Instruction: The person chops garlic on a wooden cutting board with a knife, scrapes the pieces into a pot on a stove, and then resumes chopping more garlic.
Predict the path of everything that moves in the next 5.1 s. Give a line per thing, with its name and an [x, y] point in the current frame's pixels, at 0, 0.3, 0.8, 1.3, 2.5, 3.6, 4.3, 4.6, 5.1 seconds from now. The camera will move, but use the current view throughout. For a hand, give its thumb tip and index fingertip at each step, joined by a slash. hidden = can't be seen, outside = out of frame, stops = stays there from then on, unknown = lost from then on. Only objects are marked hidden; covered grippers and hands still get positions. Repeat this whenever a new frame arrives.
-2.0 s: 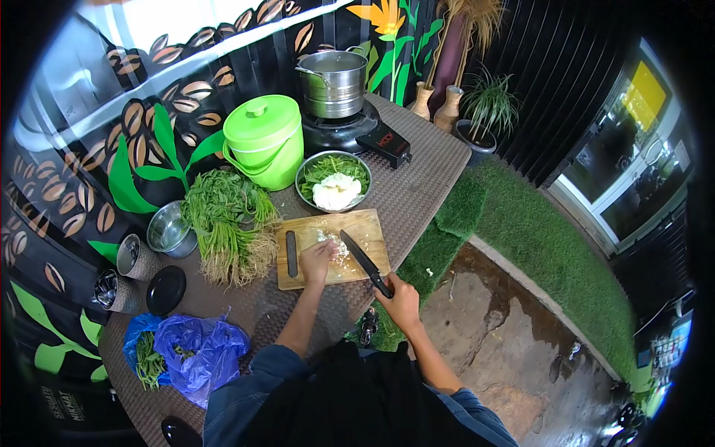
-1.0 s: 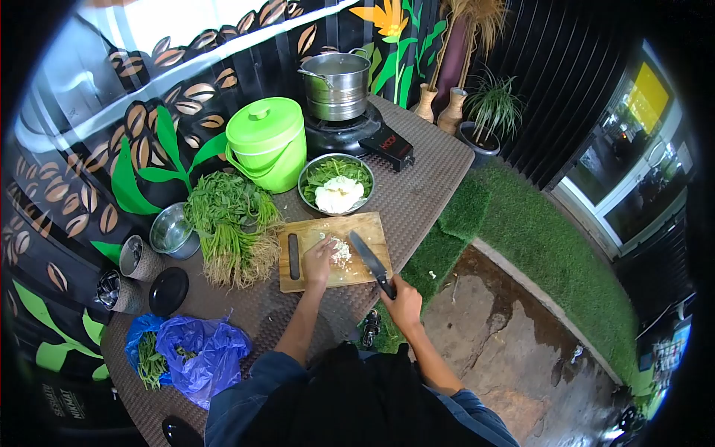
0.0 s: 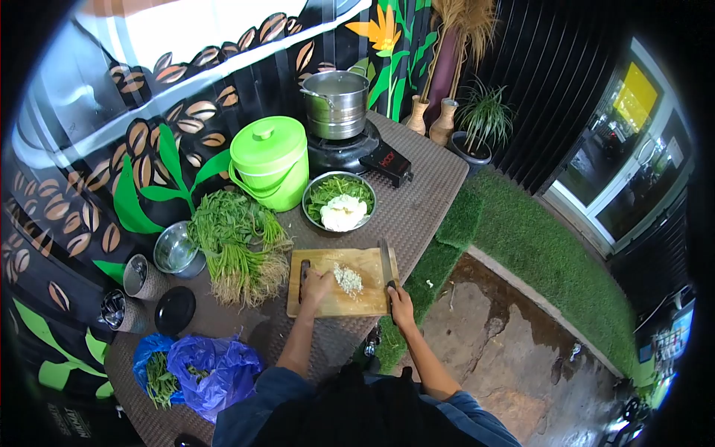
wooden cutting board: [343, 283] [344, 278] [345, 145] [328, 74] [321, 77] [312, 82] [310, 85] stops
black-handled kitchen knife: [388, 274] [403, 265] [406, 130] [370, 64] [329, 70] [356, 75] [361, 79] [342, 72] [339, 74]
pile of minced garlic: [347, 279] [352, 276] [349, 140] [333, 68] [329, 66] [353, 72] hidden hidden hidden
left hand: [330, 267]/[320, 273] [323, 266]/[323, 270] [306, 129]/[305, 130] [295, 49]/[299, 62] [280, 53]/[289, 71] [274, 52]/[284, 69] [276, 59]/[283, 74] [273, 62]/[284, 74] [274, 67]/[284, 81]
right hand: [390, 285]/[390, 290] [404, 283]/[405, 291] [415, 140]/[409, 156] [374, 62]/[374, 74] [337, 80]/[345, 81] [358, 80]/[367, 85] [367, 83]/[373, 88] [349, 75]/[357, 81] [343, 80]/[351, 84]

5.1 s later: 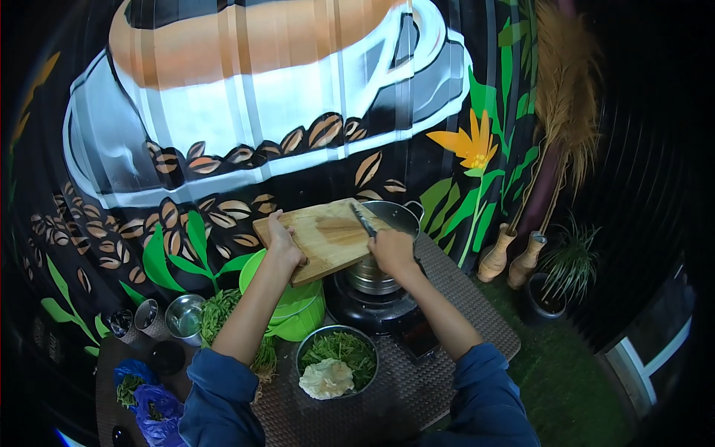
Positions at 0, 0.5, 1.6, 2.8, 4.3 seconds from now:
wooden cutting board: [324, 237] [331, 237] [328, 229] [316, 250] [298, 435]
black-handled kitchen knife: [368, 226] [400, 225] [377, 238] [431, 238] [368, 434]
left hand: [283, 205]/[296, 222] [268, 203]/[287, 220] [265, 201]/[294, 211] [210, 218]/[255, 232] [303, 417]/[298, 401]
right hand: [369, 238]/[381, 242] [411, 228]/[409, 244] [389, 250]/[400, 252] [421, 264]/[424, 266] [348, 443]/outside

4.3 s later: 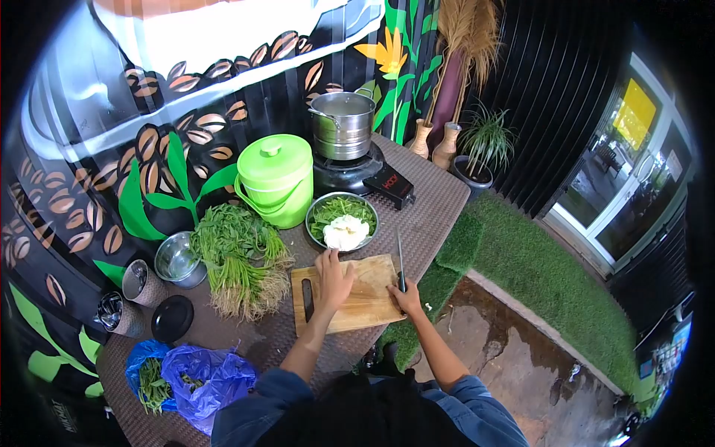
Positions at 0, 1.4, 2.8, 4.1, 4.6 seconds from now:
black-handled kitchen knife: [401, 265] [382, 300] [374, 296] [371, 292] [373, 288]
white garlic piece: [333, 246] [361, 295] stops
left hand: [349, 263]/[337, 252] [366, 294]/[367, 287] stops
right hand: [389, 284]/[398, 287] [384, 315]/[390, 315] [375, 313]/[384, 313] [370, 307]/[380, 306] [371, 302]/[381, 303]

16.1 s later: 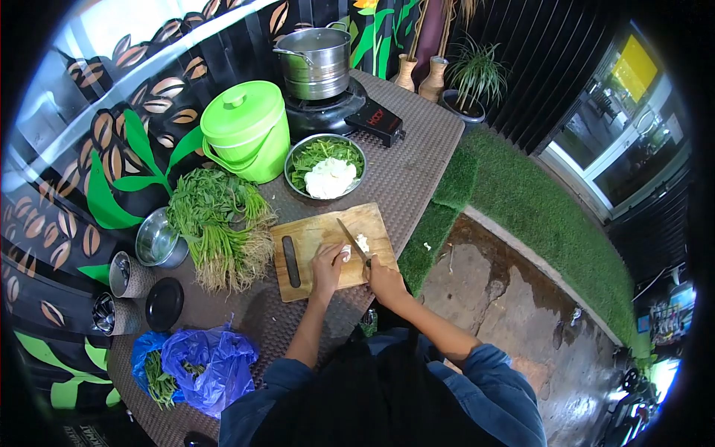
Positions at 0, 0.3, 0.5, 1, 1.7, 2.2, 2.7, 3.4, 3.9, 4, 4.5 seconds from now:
right hand: [369, 267]/[376, 261] [366, 252]/[376, 248] [364, 255]/[375, 251] [358, 264]/[368, 257] [355, 267]/[366, 263] [353, 267]/[363, 262] [353, 261]/[362, 259] [355, 262]/[363, 259] [354, 264]/[363, 262] [352, 263]/[361, 259] [352, 259]/[360, 255]

